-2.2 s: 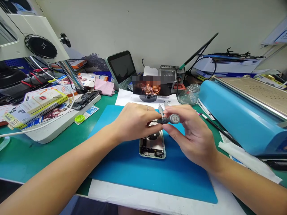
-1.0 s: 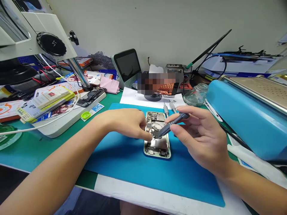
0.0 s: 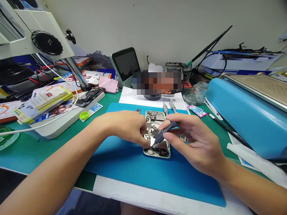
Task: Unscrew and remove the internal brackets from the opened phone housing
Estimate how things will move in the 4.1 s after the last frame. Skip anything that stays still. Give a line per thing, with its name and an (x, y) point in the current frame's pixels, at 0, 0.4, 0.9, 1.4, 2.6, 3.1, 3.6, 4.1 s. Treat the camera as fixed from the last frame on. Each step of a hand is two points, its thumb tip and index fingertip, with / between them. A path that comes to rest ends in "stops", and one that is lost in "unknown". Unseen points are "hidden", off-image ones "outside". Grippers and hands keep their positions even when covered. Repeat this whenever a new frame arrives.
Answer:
dark gray precision screwdriver: (164, 133) (165, 132) (171, 123) (183, 113) (186, 111) (185, 110) (186, 108) (186, 107)
left hand: (147, 145)/(135, 140) (147, 145)/(135, 140) (149, 138)/(142, 139) (162, 131)/(157, 136) (161, 128)/(159, 132) (161, 128)/(161, 132) (164, 127)/(161, 130) (164, 127)/(160, 131)
right hand: (165, 135)/(165, 120) (165, 134)/(165, 118) (172, 125)/(177, 109) (184, 114)/(193, 97) (185, 111)/(197, 95) (185, 109)/(196, 94) (182, 109)/(195, 90) (182, 108)/(196, 90)

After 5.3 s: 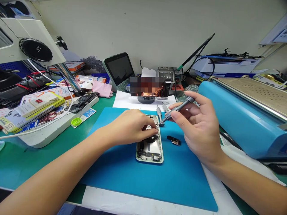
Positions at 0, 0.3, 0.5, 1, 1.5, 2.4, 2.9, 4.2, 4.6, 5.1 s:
dark gray precision screwdriver: (176, 110) (176, 110) (176, 111) (169, 121) (156, 136) (154, 137) (150, 141) (147, 140) stops
left hand: (156, 130)/(153, 134) (156, 130)/(153, 133) (148, 129)/(140, 132) (143, 141)/(127, 139) (145, 149)/(126, 141) (143, 149)/(126, 141) (144, 149)/(129, 142) (145, 150)/(130, 142) (144, 150)/(131, 142) (144, 150)/(130, 144)
right hand: (171, 112)/(184, 93) (171, 111)/(183, 93) (171, 111)/(184, 93) (166, 125)/(172, 102) (155, 142)/(154, 120) (154, 144)/(152, 122) (153, 149)/(145, 126) (155, 143)/(140, 128) (156, 145)/(140, 128) (152, 147)/(139, 131)

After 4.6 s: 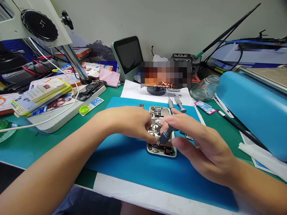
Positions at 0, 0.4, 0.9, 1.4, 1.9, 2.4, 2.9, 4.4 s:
dark gray precision screwdriver: (166, 134) (167, 134) (165, 134) (166, 135) (165, 134) (165, 137) (171, 136) (184, 120)
left hand: (156, 143)/(142, 134) (156, 143)/(141, 137) (157, 143)/(142, 135) (158, 143)/(139, 135) (159, 143)/(142, 137) (157, 142)/(138, 134) (155, 138)/(139, 134) (157, 131)/(155, 134)
right hand: (176, 139)/(164, 119) (171, 141)/(162, 122) (171, 136)/(159, 123) (166, 143)/(161, 124) (168, 140)/(159, 118) (167, 143)/(158, 129) (170, 142)/(174, 120) (177, 128)/(194, 103)

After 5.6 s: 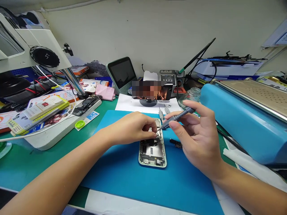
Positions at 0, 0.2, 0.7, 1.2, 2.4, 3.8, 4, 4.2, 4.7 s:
dark gray precision screwdriver: (175, 119) (175, 118) (176, 118) (180, 116) (178, 114) (164, 129) (157, 131) (150, 134) (145, 137)
left hand: (157, 136)/(154, 137) (154, 135)/(154, 136) (156, 134)/(154, 136) (159, 130)/(157, 132) (158, 131)/(157, 133) (133, 149)/(123, 148) (131, 151)/(121, 152) (131, 152)/(121, 153) (133, 155)/(123, 154)
right hand: (171, 122)/(182, 103) (171, 122)/(182, 102) (171, 121)/(182, 102) (175, 118)/(190, 100) (174, 117)/(188, 97) (160, 135)/(167, 115) (155, 136)/(157, 113) (149, 138)/(145, 118) (146, 143)/(142, 122)

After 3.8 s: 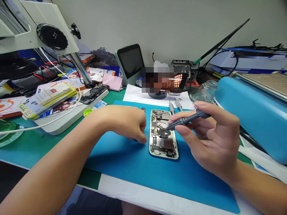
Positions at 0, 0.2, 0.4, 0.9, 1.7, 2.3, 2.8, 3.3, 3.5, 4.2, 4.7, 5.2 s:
dark gray precision screwdriver: (184, 121) (178, 122) (169, 125) (162, 128) (161, 132) (159, 134) (158, 131) (158, 132) (157, 130) (156, 130) (157, 131) (157, 132)
left hand: (144, 140)/(134, 138) (142, 142)/(133, 142) (142, 143)/(132, 143) (144, 146)/(135, 145) (148, 147)/(135, 145) (151, 150)/(138, 143) (150, 151)/(136, 142) (150, 152)/(138, 143) (150, 151)/(138, 144) (150, 152)/(139, 144) (150, 152)/(140, 143) (150, 152)/(141, 143)
right hand: (177, 127)/(194, 105) (172, 128)/(184, 101) (165, 130)/(169, 106) (159, 134)/(162, 111) (159, 139)/(159, 116) (162, 141)/(158, 121) (158, 138)/(155, 115) (158, 136)/(151, 118) (161, 134)/(152, 117) (159, 134)/(151, 121) (162, 135)/(151, 123) (163, 134)/(150, 124)

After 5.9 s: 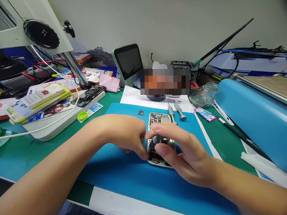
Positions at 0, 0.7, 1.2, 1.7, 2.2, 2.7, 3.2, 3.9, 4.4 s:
dark gray precision screwdriver: (156, 140) (154, 141) (154, 142) (176, 123) (169, 132) (169, 133) (174, 148) (207, 116) hidden
left hand: (148, 161)/(137, 152) (148, 159)/(136, 152) (147, 159)/(134, 151) (153, 152)/(132, 152) (158, 155)/(135, 152) (157, 157)/(135, 153) (158, 156)/(138, 151) (159, 161)/(135, 154) (154, 155)/(135, 152)
right hand: (159, 148)/(149, 133) (157, 146)/(147, 130) (157, 149)/(148, 136) (173, 123)/(178, 99) (165, 135)/(164, 114) (165, 134)/(163, 115) (167, 151)/(164, 137) (204, 117)/(194, 111) (200, 128)/(184, 132)

